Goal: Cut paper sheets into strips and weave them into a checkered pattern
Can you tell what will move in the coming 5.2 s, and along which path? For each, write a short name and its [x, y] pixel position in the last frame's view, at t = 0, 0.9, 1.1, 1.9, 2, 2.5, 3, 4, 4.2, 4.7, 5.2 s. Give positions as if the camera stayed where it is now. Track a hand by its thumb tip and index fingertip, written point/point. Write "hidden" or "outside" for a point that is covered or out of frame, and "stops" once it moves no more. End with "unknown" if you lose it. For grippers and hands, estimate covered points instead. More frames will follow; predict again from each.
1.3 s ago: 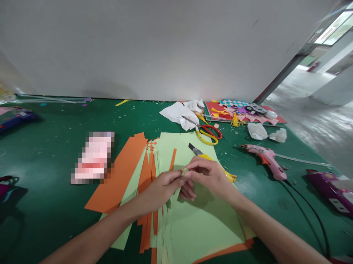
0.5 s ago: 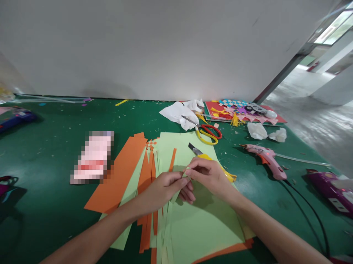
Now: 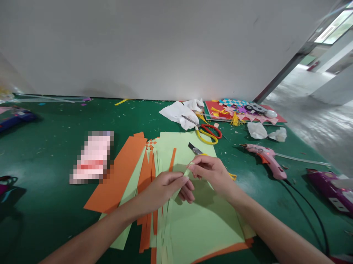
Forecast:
light green paper strip: [186, 175] [194, 168] [194, 168] [194, 169] [190, 176] [183, 176] [186, 175] [186, 174] [187, 173] [191, 168] [189, 171]
right hand: [188, 166]/[192, 172] [204, 149]/[209, 157] [204, 149]/[209, 157] [201, 152]/[206, 160] [194, 159]/[199, 166] [187, 174]/[180, 173] [186, 173]/[189, 178] [187, 168]/[191, 176] [189, 165]/[193, 172] [197, 158]/[195, 162] [191, 163]/[197, 176]

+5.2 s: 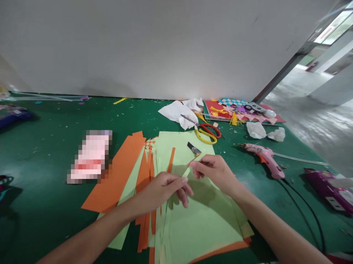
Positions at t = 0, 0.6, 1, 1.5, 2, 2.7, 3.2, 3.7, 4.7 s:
light green paper strip: [188, 171] [189, 170] [189, 170] [189, 170] [183, 186] [178, 178] [179, 181] [186, 192] [186, 202]
light green paper strip: hidden hidden hidden hidden hidden [163, 218] [166, 221] [200, 170] [207, 148]
left hand: [190, 177]/[192, 198] [190, 179]/[191, 198] [188, 178]/[192, 196] [189, 181]/[191, 199] [166, 153]/[171, 166] [172, 158]/[180, 162] [180, 167]/[186, 167] [175, 162]/[185, 166] [184, 170]/[187, 158]
right hand: [190, 162]/[195, 176] [192, 159]/[194, 172] [193, 157]/[197, 173] [194, 157]/[195, 169] [187, 175]/[189, 179] [174, 206]/[168, 203] [176, 204]/[180, 209] [203, 167]/[203, 171] [204, 151]/[207, 157]

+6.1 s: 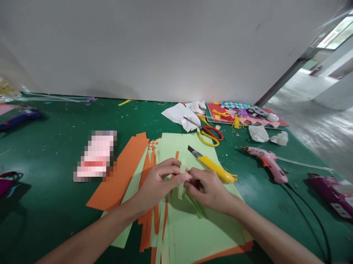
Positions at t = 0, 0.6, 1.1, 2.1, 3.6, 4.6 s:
light green paper strip: [181, 183] [185, 186] [192, 191] [190, 195] [189, 194] [188, 192]
left hand: [187, 174]/[189, 182] [189, 178]/[184, 190] [189, 180]/[188, 184] [184, 175]/[180, 177] [193, 179]/[187, 177] [192, 182]/[188, 178]
right hand: [187, 184]/[194, 189] [186, 175]/[189, 180] [188, 172]/[194, 179] [185, 176]/[191, 177] [188, 178]/[195, 179] [188, 178]/[195, 180]

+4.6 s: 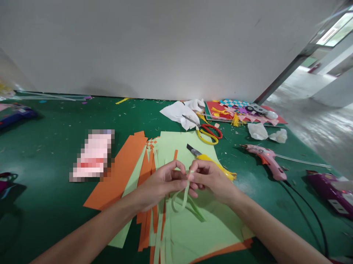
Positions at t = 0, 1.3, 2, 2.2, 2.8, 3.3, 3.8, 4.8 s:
light green paper strip: [186, 191] [184, 192] [188, 180] [188, 178] [189, 178] [190, 176] [193, 174] [195, 173]
left hand: [191, 181]/[186, 177] [193, 182]/[196, 187] [194, 183]/[189, 197] [193, 183]/[187, 200] [194, 183]/[186, 204] [192, 183]/[186, 202] [192, 183]/[186, 204] [193, 185]/[187, 208]
right hand: [186, 176]/[193, 179] [186, 172]/[197, 177] [189, 166]/[199, 174] [190, 165]/[199, 173] [193, 164]/[201, 172] [195, 163]/[203, 172] [201, 155]/[210, 165] [206, 151]/[214, 159]

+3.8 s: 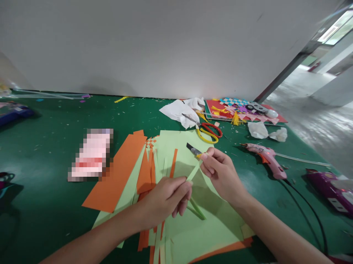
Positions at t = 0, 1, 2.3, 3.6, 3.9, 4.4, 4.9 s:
light green paper strip: [193, 173] [195, 172] [195, 171] [185, 179] [185, 179] [187, 175] [187, 175]
left hand: [192, 183]/[186, 204] [193, 184]/[187, 208] [186, 178]/[193, 203] [186, 171]/[197, 190] [188, 172]/[192, 192] stops
right hand: [201, 154]/[210, 164] [206, 150]/[214, 158] [206, 150]/[214, 159] [188, 168]/[193, 176] stops

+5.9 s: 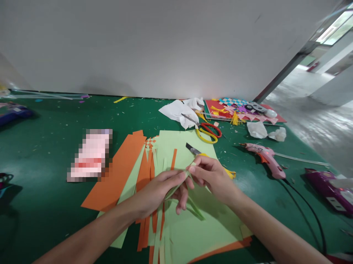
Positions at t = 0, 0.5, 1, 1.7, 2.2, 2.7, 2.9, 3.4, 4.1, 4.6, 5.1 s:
light green paper strip: [184, 177] [181, 191] [181, 192] [184, 179] [190, 173] [190, 174] [191, 172] stops
left hand: [186, 170]/[192, 189] [190, 176]/[194, 193] [191, 177]/[195, 191] [191, 177]/[194, 195] [189, 181]/[190, 200] [193, 183]/[190, 200] [191, 181]/[189, 200] [190, 178]/[193, 202] [190, 178]/[198, 201] [188, 181]/[199, 207] [187, 182]/[197, 210]
right hand: [189, 168]/[196, 174] [186, 171]/[193, 178] [186, 171]/[192, 179] [186, 171]/[193, 179] [198, 158]/[206, 167] [200, 153]/[210, 164] [200, 153]/[210, 165] [200, 153]/[209, 164] [201, 153]/[210, 164] [202, 152]/[212, 164] [203, 151]/[211, 161]

